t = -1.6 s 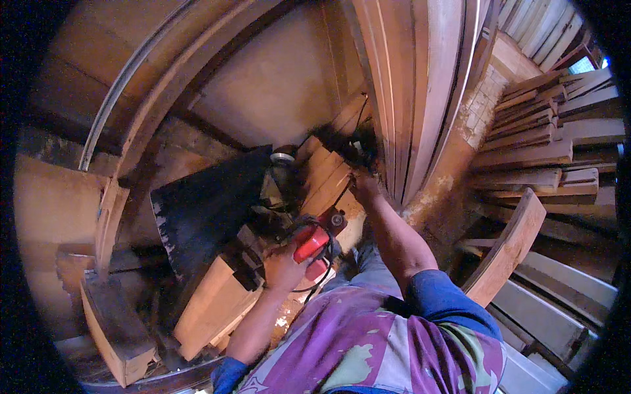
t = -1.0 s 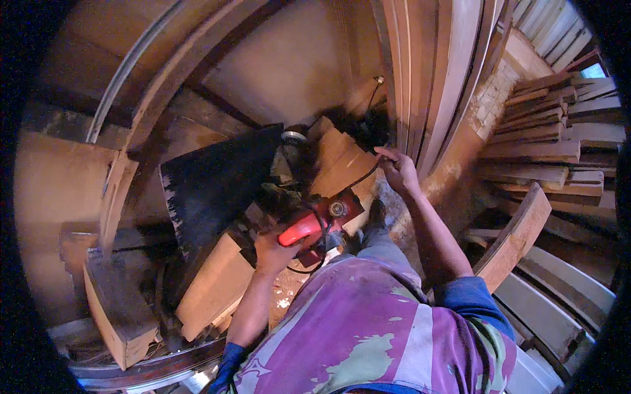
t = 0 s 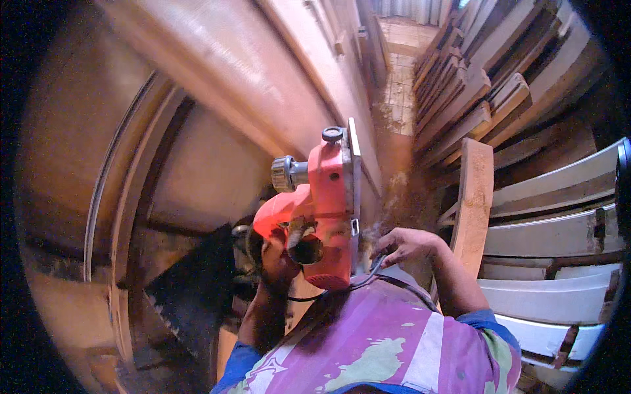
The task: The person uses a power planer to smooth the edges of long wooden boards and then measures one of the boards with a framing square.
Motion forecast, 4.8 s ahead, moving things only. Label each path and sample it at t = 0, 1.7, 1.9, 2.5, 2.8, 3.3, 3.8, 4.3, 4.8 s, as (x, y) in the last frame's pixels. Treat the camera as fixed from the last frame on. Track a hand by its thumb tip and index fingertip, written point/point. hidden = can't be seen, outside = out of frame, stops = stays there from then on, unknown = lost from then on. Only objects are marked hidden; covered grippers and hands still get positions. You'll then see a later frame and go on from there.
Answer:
red electric planer: (317, 209) (387, 22) (383, 15) (396, 7) outside outside outside outside outside
left hand: (277, 234)/(293, 224) (384, 26)/(392, 32) (383, 21)/(390, 25) (393, 8)/(399, 12) outside/(399, 4) outside outside outside outside
right hand: (384, 267)/(377, 257) (404, 11)/(398, 10) (398, 4)/(393, 4) (409, 3)/(404, 3) outside outside outside outside outside

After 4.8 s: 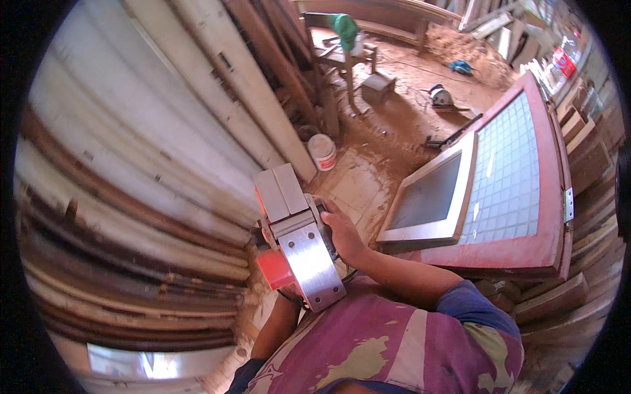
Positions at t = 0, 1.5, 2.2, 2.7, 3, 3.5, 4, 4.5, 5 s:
red electric planer: (294, 238) (401, 34) (427, 3) (412, 1) outside outside outside outside outside
left hand: (285, 233)/(299, 225) (395, 39)/(397, 43) (420, 7)/(420, 11) (407, 2)/(407, 6) outside outside/(392, 1) outside (448, 23)/(435, 13) (450, 21)/(436, 11)
right hand: (325, 213)/(311, 199) (418, 67)/(422, 76) (431, 37)/(431, 38) (442, 27)/(441, 30) (455, 37)/(456, 41) (463, 48)/(466, 53) (481, 70)/(481, 73) (475, 73)/(476, 78) (463, 79)/(461, 80)

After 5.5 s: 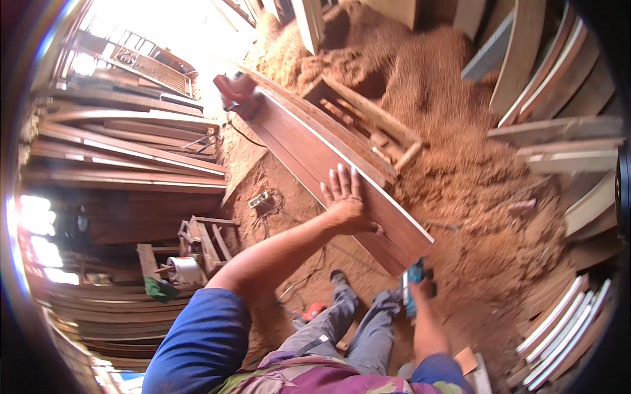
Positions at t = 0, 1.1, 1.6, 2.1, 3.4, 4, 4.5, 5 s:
blue electric planer: (417, 287) (245, 291) (254, 317) (257, 321) (249, 325) (238, 312) (204, 281) (282, 245)
wooden guide fence with metal bracket: hidden (211, 287) (211, 320) (229, 314) (233, 309) (189, 306) (138, 260) (327, 217)
left hand: (378, 232)/(352, 169) (253, 297)/(249, 283) (268, 328)/(264, 323) (263, 325)/(260, 321) (254, 325)/(252, 316) (248, 325)/(246, 317) (205, 306)/(211, 295) (255, 207)/(297, 211)
right hand: (410, 281)/(424, 276) (287, 260)/(285, 252) (305, 269)/(298, 269) (294, 266)/(291, 262) (303, 264)/(301, 259) (298, 275)/(282, 264) (290, 203)/(294, 186) (316, 124)/(324, 142)

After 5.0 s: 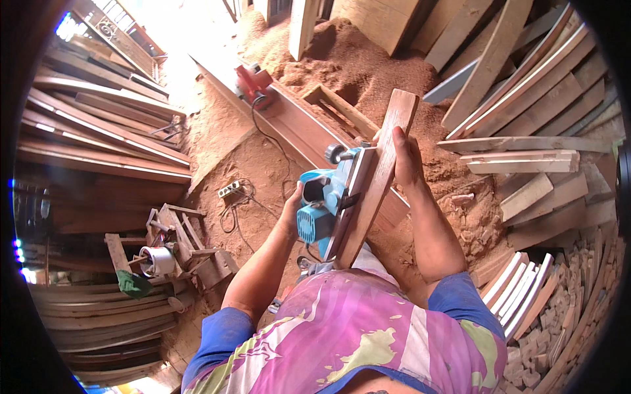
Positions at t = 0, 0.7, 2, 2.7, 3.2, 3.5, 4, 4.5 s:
blue electric planer: (333, 202) (396, 166) (372, 161) (374, 177) (380, 171) (386, 163) (359, 168) (363, 197)
wooden guide fence with metal bracket: (378, 177) (401, 170) (399, 165) (405, 168) (464, 156) (404, 137) (367, 140) (365, 140)
left hand: (293, 180)/(323, 184) (346, 161)/(362, 167) (387, 158)/(399, 143) (400, 168)/(400, 153) (380, 171)/(384, 164) (377, 169)/(380, 161) (378, 172)/(380, 161) (355, 161)/(359, 157)
right hand: (398, 128)/(376, 136) (386, 128)/(393, 142) (395, 126)/(402, 139) (405, 141)/(409, 145) (478, 118)/(482, 129) (398, 115)/(409, 118) (379, 147)/(378, 135) (393, 183)/(387, 185)

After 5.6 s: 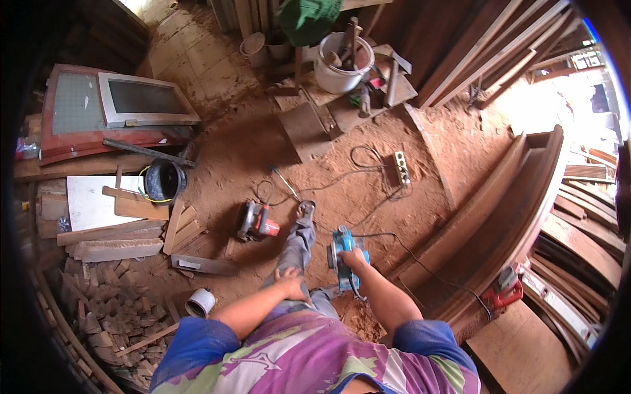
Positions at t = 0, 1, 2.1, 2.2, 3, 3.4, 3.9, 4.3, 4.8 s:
red electric planer: (504, 292) (504, 292) (505, 290) (506, 291) (420, 369) (417, 371) (427, 386) (427, 384) (422, 380)
blue electric planer: (346, 258) (311, 136) stops
wooden guide fence with metal bracket: (418, 349) (418, 349) (418, 349) (418, 349) (418, 349) (416, 344) (418, 362) stops
left hand: (310, 303)/(303, 280) (308, 266)/(305, 259) (500, 284)/(499, 279) (501, 284)/(501, 281) (410, 359)/(417, 351) (405, 361)/(412, 352) (445, 370)/(431, 363) (439, 352)/(421, 363) (441, 352)/(430, 337)
right hand: (340, 254)/(343, 260) (349, 254)/(352, 254) (431, 320)/(430, 321) (432, 320)/(431, 320) (390, 372)/(390, 371) (392, 361)/(386, 360) (423, 374)/(428, 356) (441, 380)/(438, 365) (434, 366)/(433, 356)

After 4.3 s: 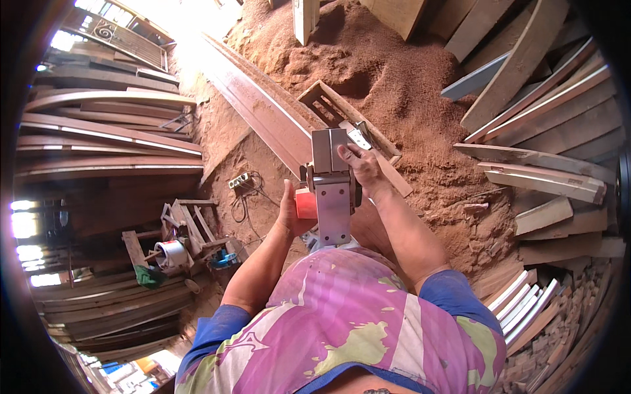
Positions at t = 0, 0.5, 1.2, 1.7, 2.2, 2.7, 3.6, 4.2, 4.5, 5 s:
red electric planer: (329, 187) (318, 200) (317, 201) (317, 201) (318, 201) (331, 197) (323, 201) (343, 199) stops
wooden guide fence with metal bracket: (375, 157) (375, 157) (368, 149) (381, 151) (360, 170) (365, 149) (350, 166) (388, 164) (382, 173) (375, 176)
left hand: (287, 179)/(327, 184) (280, 180)/(298, 177) (309, 164)/(304, 160) (307, 159)/(304, 156) (310, 156)/(306, 153) (331, 152)/(318, 150) (325, 156)/(317, 153) (354, 163)/(343, 147) (353, 159)/(343, 146) (348, 166)/(339, 154)
right hand: (341, 147)/(335, 150) (313, 174)/(323, 163) (385, 176)/(393, 161) (393, 203)/(384, 201) (375, 222)/(368, 216) (376, 214)/(375, 203) (385, 150)/(379, 130) (396, 135)/(397, 133) (385, 129)/(382, 125) (390, 135)/(388, 130)

